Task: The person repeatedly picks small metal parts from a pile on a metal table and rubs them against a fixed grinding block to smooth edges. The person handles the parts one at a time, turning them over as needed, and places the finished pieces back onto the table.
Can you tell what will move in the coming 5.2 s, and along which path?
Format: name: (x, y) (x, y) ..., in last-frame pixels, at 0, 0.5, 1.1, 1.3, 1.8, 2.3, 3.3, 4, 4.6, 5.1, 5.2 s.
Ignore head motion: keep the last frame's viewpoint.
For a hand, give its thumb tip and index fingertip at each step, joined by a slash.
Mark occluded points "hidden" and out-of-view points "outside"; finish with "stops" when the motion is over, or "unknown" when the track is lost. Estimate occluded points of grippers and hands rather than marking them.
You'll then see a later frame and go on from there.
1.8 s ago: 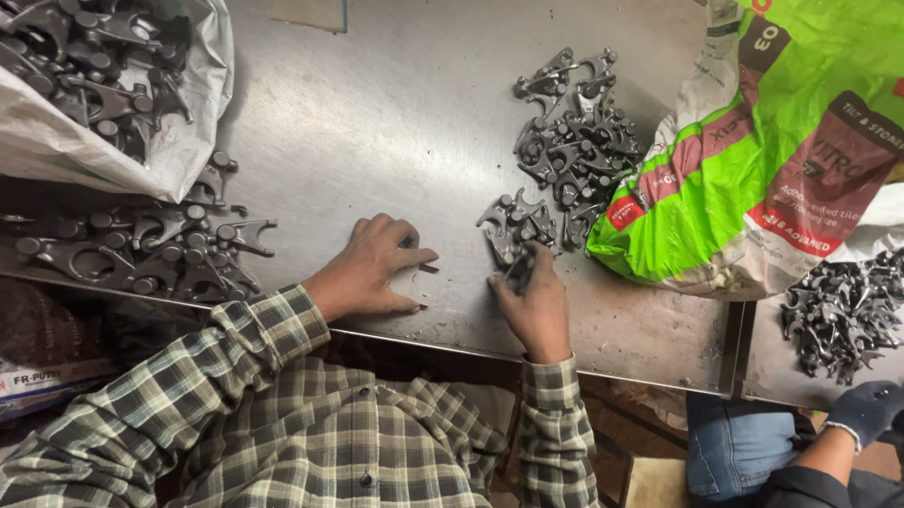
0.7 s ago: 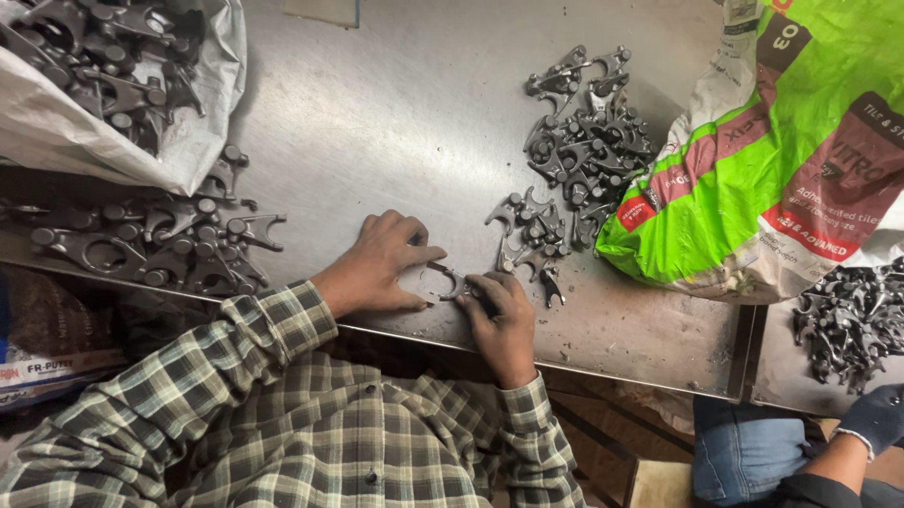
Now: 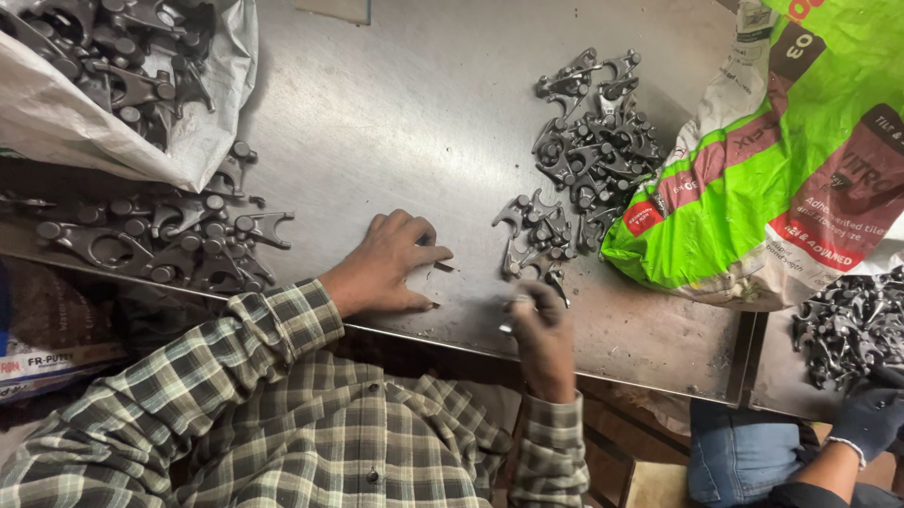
small metal shift fork: (518, 261) (516, 277) (488, 300) (477, 297) (459, 286) hidden hidden hidden hidden hidden hidden
small metal shift fork: (557, 285) (557, 285) (557, 285) (557, 285) (557, 285) (557, 285) (557, 285) (493, 290) (457, 284) hidden hidden
right hand: (515, 302)/(517, 283) (504, 270)/(520, 255) (487, 307)/(493, 279) (484, 300)/(498, 283) (459, 296)/(472, 278) (650, 324)/(620, 299) (607, 267)/(624, 250) (497, 296)/(515, 288) (459, 297)/(471, 278) (556, 283)/(544, 255) (550, 278)/(542, 253)

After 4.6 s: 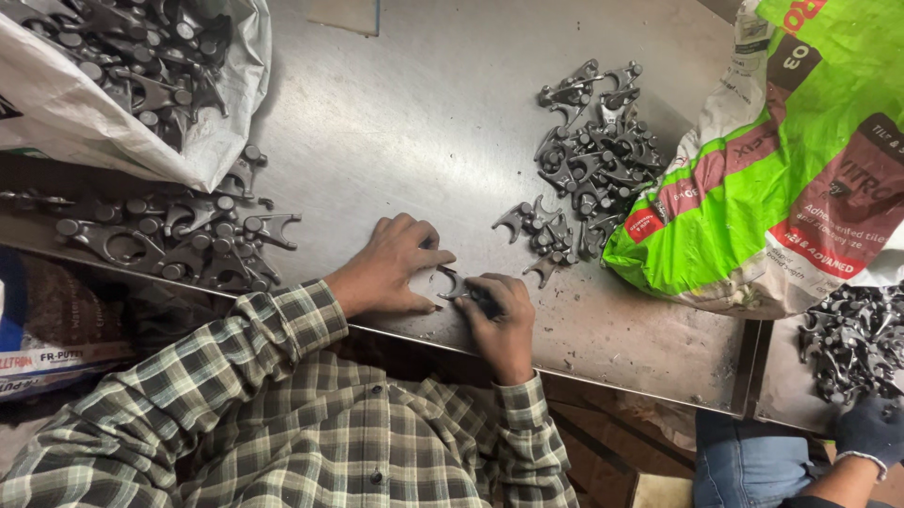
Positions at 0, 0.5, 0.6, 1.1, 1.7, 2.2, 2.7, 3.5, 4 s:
small metal shift fork: (542, 270) (548, 271) (543, 272) (507, 289) (458, 287) hidden hidden hidden hidden
small metal shift fork: (559, 248) (559, 248) (559, 248) (559, 248) (559, 248) (554, 256) (525, 293) (472, 294) (515, 313)
right hand: (461, 301)/(473, 282) (558, 289)/(546, 261) (552, 284)/(544, 259) (508, 298)/(519, 281) (457, 301)/(467, 276) (535, 254)/(550, 240) (512, 300)/(530, 292) (470, 305)/(482, 284) (501, 305)/(508, 283)

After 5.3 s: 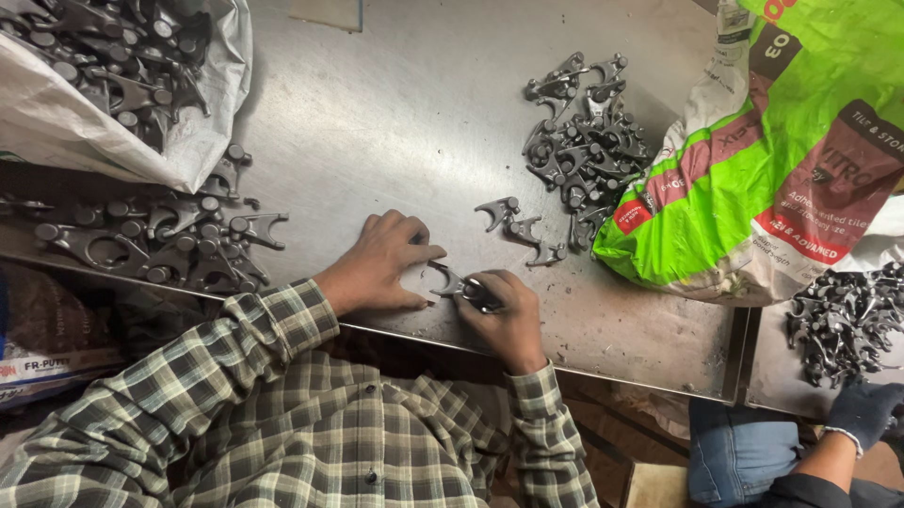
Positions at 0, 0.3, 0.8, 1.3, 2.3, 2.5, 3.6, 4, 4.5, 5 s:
small metal shift fork: (455, 285) (456, 288) (456, 280) (585, 310) hidden hidden hidden hidden hidden hidden
small metal shift fork: (545, 255) (545, 255) (545, 255) (545, 255) (545, 255) (545, 255) (451, 280) hidden hidden hidden
small metal shift fork: (521, 230) (521, 230) (521, 230) (521, 230) (521, 230) (521, 230) (521, 230) (521, 233) (481, 294) (460, 285)
right hand: (463, 298)/(472, 278) (468, 299)/(479, 285) (443, 291)/(458, 277) (640, 318)/(616, 300) (583, 263)/(594, 249) (553, 273)/(573, 248) (457, 296)/(465, 277) (512, 250)/(527, 234) (485, 296)/(496, 277) (467, 299)/(476, 276)

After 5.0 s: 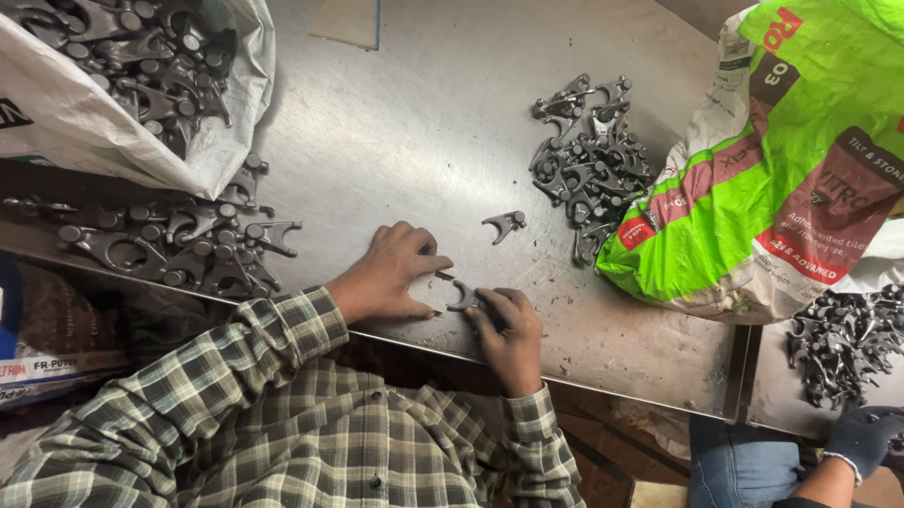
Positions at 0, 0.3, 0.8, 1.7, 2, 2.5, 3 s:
small metal shift fork: (504, 224) (504, 224) (504, 224) (499, 282) (473, 297) (536, 303) hidden
right hand: (471, 310)/(481, 288) (470, 306)/(479, 285) (471, 308)/(479, 284) (495, 295)/(507, 269) (471, 309)/(484, 287) (518, 310)/(521, 293) (613, 273)/(612, 236)

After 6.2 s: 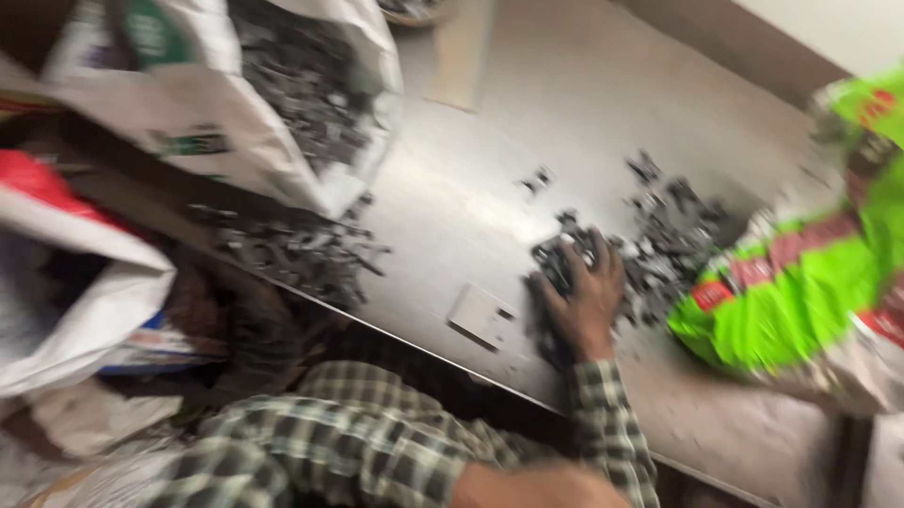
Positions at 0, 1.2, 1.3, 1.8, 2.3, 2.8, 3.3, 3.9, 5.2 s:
small metal shift fork: hidden (520, 335) (514, 344) (500, 339) (499, 340) (548, 347) hidden hidden hidden
small metal shift fork: hidden (540, 315) (540, 315) (540, 315) (540, 315) (540, 315) (543, 324) (511, 343) hidden
small metal shift fork: hidden hidden hidden hidden hidden hidden hidden (587, 353) (581, 376)
left hand: outside (460, 356)/(478, 299) (460, 356)/(480, 300) (462, 358)/(484, 303) (461, 358)/(486, 304) (464, 356)/(489, 303) (465, 356)/(489, 302) (466, 357)/(487, 303) (459, 357)/(480, 305)
right hand: (541, 276)/(566, 246) (525, 346)/(544, 350) (517, 352)/(540, 345) (507, 355)/(520, 337) (504, 356)/(516, 337) (535, 348)/(539, 331) (524, 323)/(541, 321) (512, 356)/(525, 334) (564, 378)/(589, 375)

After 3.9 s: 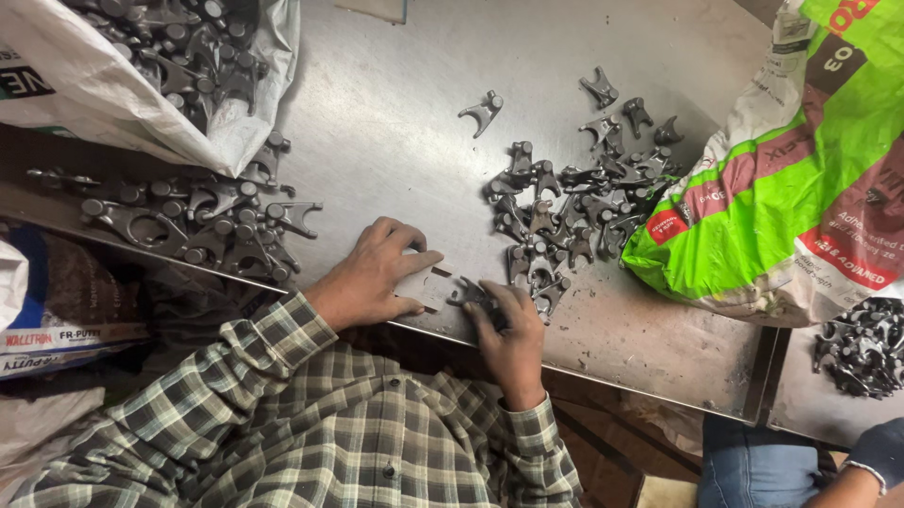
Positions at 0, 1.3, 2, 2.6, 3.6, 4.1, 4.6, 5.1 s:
small metal shift fork: (547, 296) (541, 316) (489, 306) (485, 300) hidden hidden hidden hidden
small metal shift fork: hidden (552, 290) (552, 290) (552, 290) (507, 316) (487, 304) (465, 288) (475, 291)
right hand: (472, 306)/(484, 283) (525, 321)/(549, 315) (481, 316)/(496, 291) (487, 314)/(493, 293) (519, 316)/(520, 301) (487, 315)/(502, 293) (471, 301)/(483, 282) (482, 303)/(494, 287)

